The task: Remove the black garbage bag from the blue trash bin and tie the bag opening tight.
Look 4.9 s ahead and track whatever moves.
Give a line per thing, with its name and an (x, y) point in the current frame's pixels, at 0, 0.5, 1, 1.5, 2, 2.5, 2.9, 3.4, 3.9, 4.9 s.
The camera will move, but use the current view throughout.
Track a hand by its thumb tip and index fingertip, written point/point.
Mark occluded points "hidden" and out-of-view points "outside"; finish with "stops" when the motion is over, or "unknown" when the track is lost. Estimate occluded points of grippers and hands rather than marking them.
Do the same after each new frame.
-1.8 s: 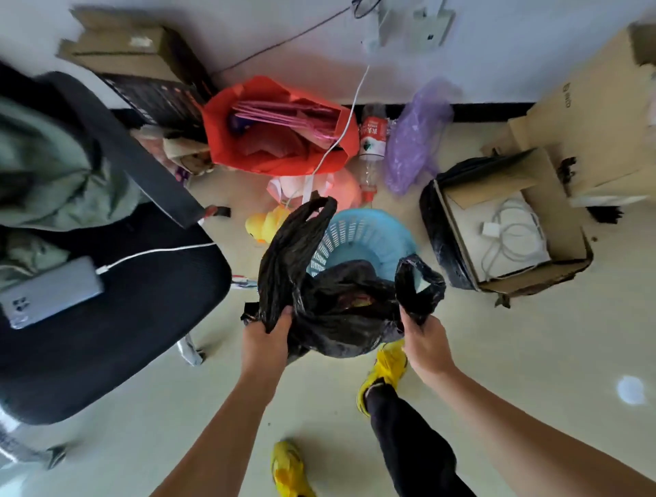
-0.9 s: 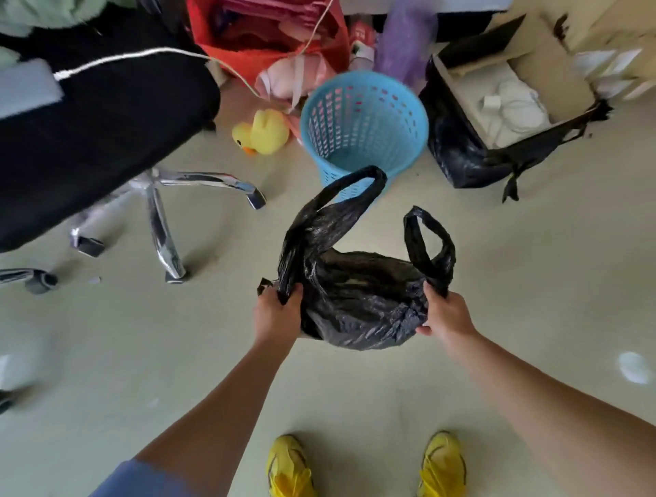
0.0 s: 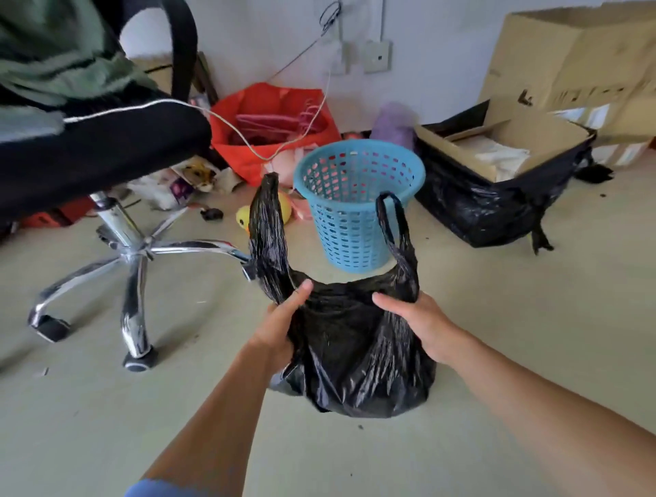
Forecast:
black garbage bag: (355, 346) (362, 353) (375, 376) (394, 380) (396, 386) (388, 396) (387, 392) (389, 402) (389, 402) (377, 392)
left hand: (314, 285)/(327, 297) (315, 300)/(321, 301) (361, 280)/(361, 298) (374, 307)/(367, 327) (376, 333)/(365, 339) (358, 331)/(367, 340) (367, 328)/(363, 333) (383, 324)/(390, 337) (352, 310)/(350, 320) (366, 342)/(348, 363)
right hand: (370, 299)/(374, 296) (396, 264)/(396, 275) (411, 263)/(397, 277) (399, 301)/(402, 310) (396, 271)/(393, 288) (386, 289)/(375, 320) (394, 326)/(407, 316) (388, 285)/(406, 301) (399, 299)/(406, 308) (407, 312)/(409, 322)

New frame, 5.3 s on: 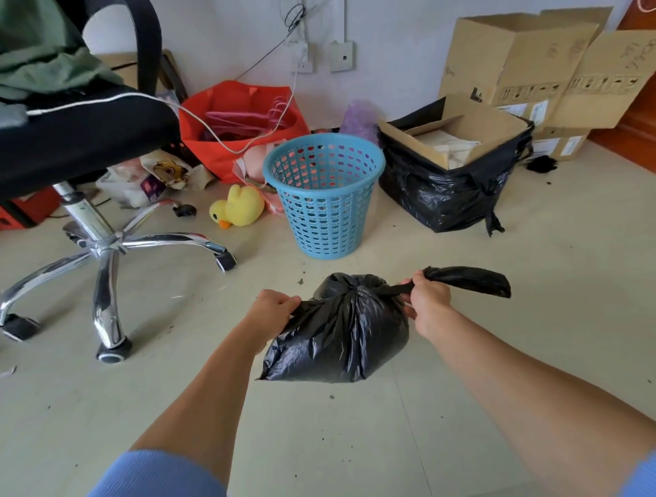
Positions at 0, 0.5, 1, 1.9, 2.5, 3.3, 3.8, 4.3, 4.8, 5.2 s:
black garbage bag: (343, 332) (340, 342) (336, 376) (340, 375) (345, 381) (334, 369) (330, 369) (321, 375) (342, 375) (332, 371)
left hand: (298, 297)/(286, 313) (295, 294)/(291, 316) (295, 304)/(292, 320) (300, 287)/(299, 293) (327, 316)/(310, 335) (324, 323)/(330, 317) (323, 315)/(331, 318) (312, 313)/(315, 314) (331, 329)/(332, 319) (313, 311)/(330, 307)
right hand: (417, 272)/(402, 284) (374, 245)/(371, 273) (341, 292)/(367, 307) (345, 310)/(356, 323) (332, 298)/(339, 314) (349, 286)/(345, 297) (358, 293)/(358, 292) (356, 286)/(357, 292) (373, 284)/(370, 288) (384, 285)/(380, 287)

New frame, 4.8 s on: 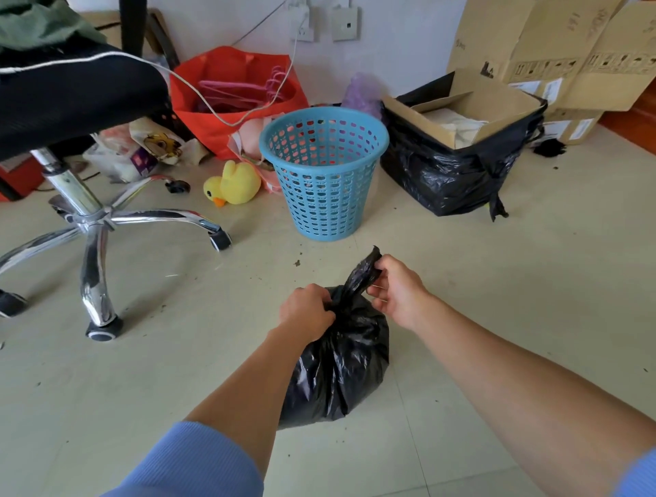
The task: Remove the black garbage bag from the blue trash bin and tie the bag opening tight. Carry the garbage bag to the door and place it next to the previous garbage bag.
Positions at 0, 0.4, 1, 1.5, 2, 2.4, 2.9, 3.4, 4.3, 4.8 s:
black garbage bag: (338, 359) (328, 354) (333, 362) (337, 357) (332, 347) (393, 289) hidden hidden hidden hidden
left hand: (328, 312)/(329, 301) (310, 293)/(327, 289) (315, 298)/(318, 294) (289, 303)/(292, 299) (261, 397)/(265, 395) (184, 369)/(194, 379) unknown
right hand: (373, 267)/(369, 271) (384, 268)/(380, 270) (398, 260)/(390, 260) (396, 261)/(394, 265) (395, 328)/(390, 332) (459, 233)/(487, 229) unknown

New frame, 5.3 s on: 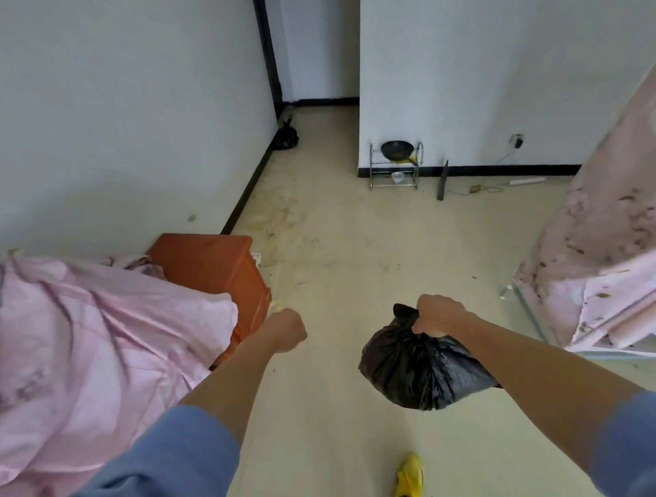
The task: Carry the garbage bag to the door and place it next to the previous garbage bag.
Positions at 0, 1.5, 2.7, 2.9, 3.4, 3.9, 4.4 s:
black garbage bag: (422, 367) (333, 117) (295, 85) (292, 85) (279, 105) (276, 135) (278, 133)
left hand: (299, 331)/(298, 333) (286, 107)/(285, 111) (269, 81)/(269, 83) (270, 80)/(270, 83) (268, 104)/(268, 106) (272, 135)/(272, 137) (274, 131)/(274, 133)
right hand: (418, 326)/(423, 320) (328, 107)/(332, 105) (293, 81)/(296, 82) (290, 81)/(293, 84) (281, 104)/(284, 105) (279, 134)/(280, 135) (282, 130)/(284, 132)

